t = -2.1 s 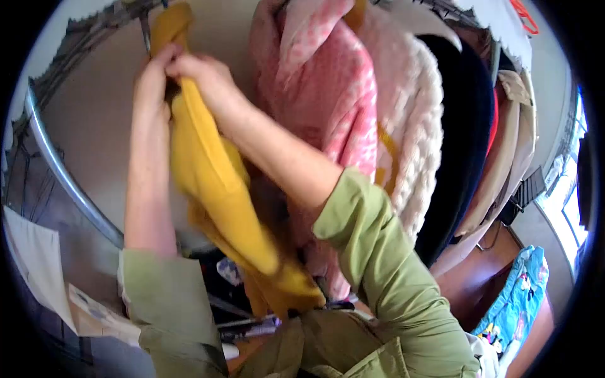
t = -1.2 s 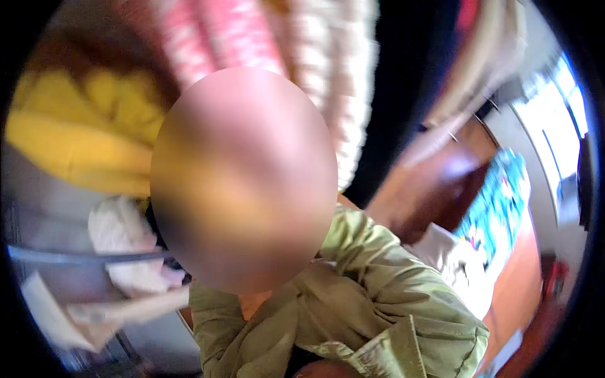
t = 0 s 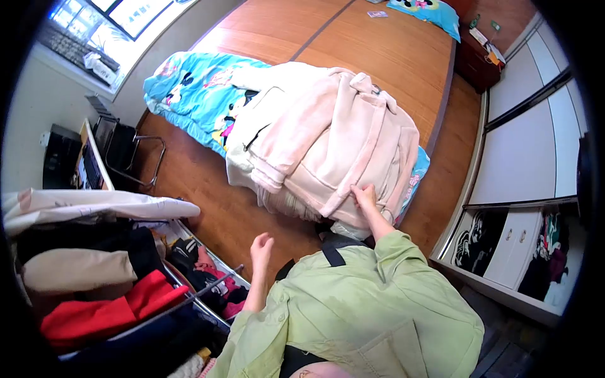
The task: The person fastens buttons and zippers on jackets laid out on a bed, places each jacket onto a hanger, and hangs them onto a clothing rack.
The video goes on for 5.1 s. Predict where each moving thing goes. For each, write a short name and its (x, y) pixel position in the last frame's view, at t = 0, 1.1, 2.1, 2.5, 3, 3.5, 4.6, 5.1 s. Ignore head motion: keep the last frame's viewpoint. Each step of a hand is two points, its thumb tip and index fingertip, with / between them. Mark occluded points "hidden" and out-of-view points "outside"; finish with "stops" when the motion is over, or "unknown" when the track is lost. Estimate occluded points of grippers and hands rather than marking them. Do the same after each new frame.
pale pink fleece jacket: (340, 146) (339, 132) (353, 112) (350, 117) (351, 111) (357, 104) (346, 114) (342, 117)
blue clothes hanger: (376, 91) (376, 91) (376, 91) (376, 91) (376, 91) (371, 74) (338, 85) (338, 85)
left hand: (272, 240)/(267, 234) (211, 108)/(209, 103) (370, 95)/(363, 86) (362, 98)/(358, 99) (367, 94)/(362, 94) (370, 67)/(371, 69) (338, 76)/(336, 76) (307, 81)/(313, 76)
right hand: (352, 188)/(361, 189) (299, 179)/(302, 183) (347, 109)/(348, 107) (361, 105)/(363, 108) (362, 103)/(362, 105) (357, 107)/(357, 115) (344, 129)/(346, 135) (325, 168)/(326, 176)

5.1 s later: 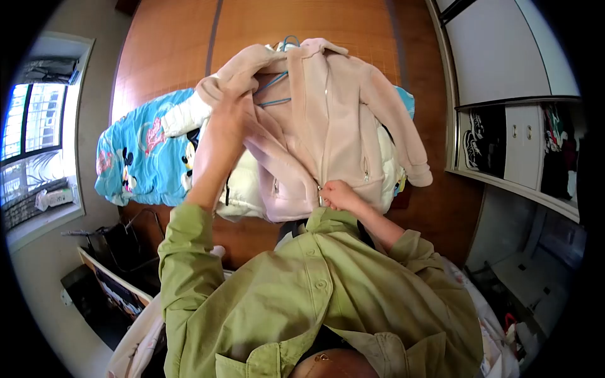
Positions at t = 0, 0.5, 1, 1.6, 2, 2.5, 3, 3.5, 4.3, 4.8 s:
pale pink fleece jacket: (307, 132) (274, 139) (286, 139) (263, 149) (220, 162) (72, 203) (249, 155) (275, 148) (273, 135) (248, 148)
blue clothes hanger: (279, 76) (279, 76) (287, 87) (300, 81) (302, 52) (319, 89) (335, 127) (337, 138) (273, 156) (320, 138)
left hand: (243, 119)/(246, 109) (302, 207)/(301, 196) (186, 279)/(188, 250) (218, 239)/(218, 231) (143, 231)/(133, 217) (38, 259)/(36, 241) (198, 178)/(193, 168) (286, 107)/(291, 83) (260, 56)/(263, 48) (283, 132)/(278, 128)
right hand: (319, 193)/(324, 198) (262, 173)/(270, 179) (204, 241)/(213, 240) (308, 99)/(320, 86) (316, 80)/(326, 60) unknown

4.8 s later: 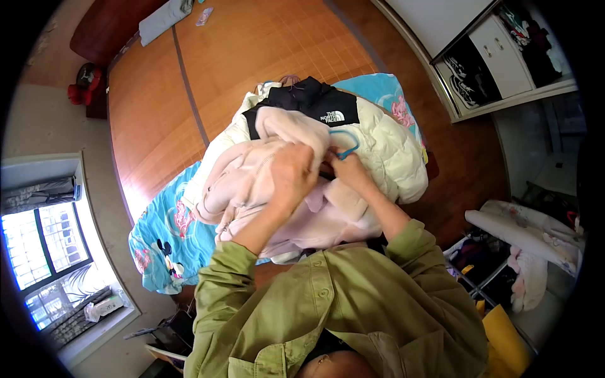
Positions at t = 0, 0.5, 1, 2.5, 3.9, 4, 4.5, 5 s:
pale pink fleece jacket: (284, 189) (288, 184) (266, 197) (257, 218) (273, 206) (279, 201) (295, 191) (304, 181)
blue clothes hanger: (340, 151) (366, 141) (361, 149) stops
left hand: (310, 160)/(305, 158) (277, 203)/(250, 181) (220, 234)/(216, 237) (246, 278)/(238, 258) (276, 240)/(269, 225) (285, 229)/(284, 217) (304, 219)/(301, 196) (310, 184)/(313, 185)
right hand: (328, 154)/(328, 151) (368, 143)/(374, 143) (277, 188)/(264, 183) (249, 256)/(250, 251) (306, 214)/(309, 212) (310, 213)/(312, 211) (359, 186)/(362, 178) (362, 194)/(369, 190)

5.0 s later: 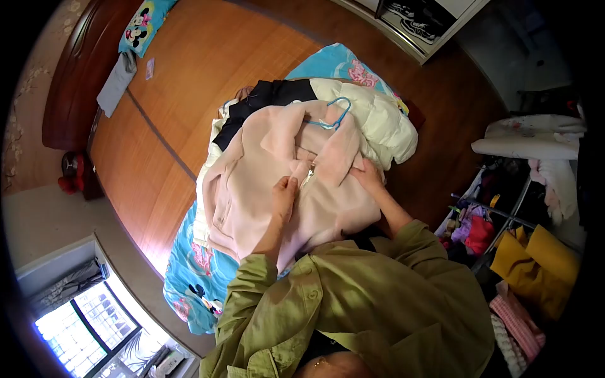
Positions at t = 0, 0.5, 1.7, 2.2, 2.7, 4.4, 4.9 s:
pale pink fleece jacket: (288, 180) (287, 184) (243, 287) (160, 332) (177, 372) (223, 373) outside
blue clothes hanger: (331, 123) (327, 123) (194, 222) (154, 296) (42, 284) (146, 340) (170, 340)
left hand: (294, 181)/(298, 180) (303, 173)/(303, 169) (143, 237)/(133, 230) (102, 310)/(95, 310) (76, 330)/(70, 337) (167, 353)/(152, 352) outside
right hand: (349, 170)/(357, 163) (347, 167)/(355, 157) (349, 271)/(330, 260) (207, 360)/(175, 360) unknown

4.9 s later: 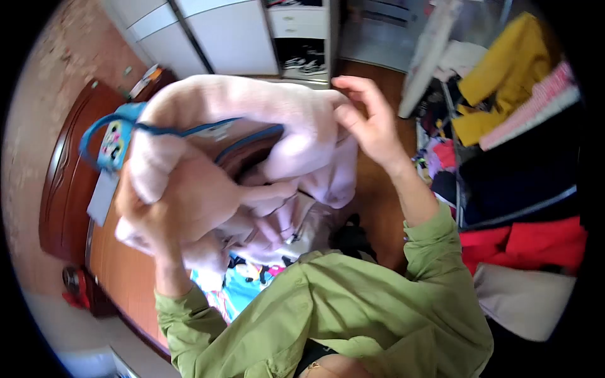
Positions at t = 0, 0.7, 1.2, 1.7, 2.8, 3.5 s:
pale pink fleece jacket: (246, 161) (465, 98) (464, 85) (454, 51) (484, 21) (498, 7)
blue clothes hanger: (175, 130) (455, 66) (465, 52) (459, 24) (505, 2) hidden
left hand: (155, 170)/(150, 157) (438, 43)/(436, 26) (462, 55)/(461, 43) (456, 38)/(458, 30) (463, 51)/(463, 42) (493, 15)/(494, 13)
right hand: (336, 111)/(340, 88) (477, 207)/(452, 166) (460, 124)/(461, 103) (451, 51)/(455, 44) (478, 6)/(488, 8) outside

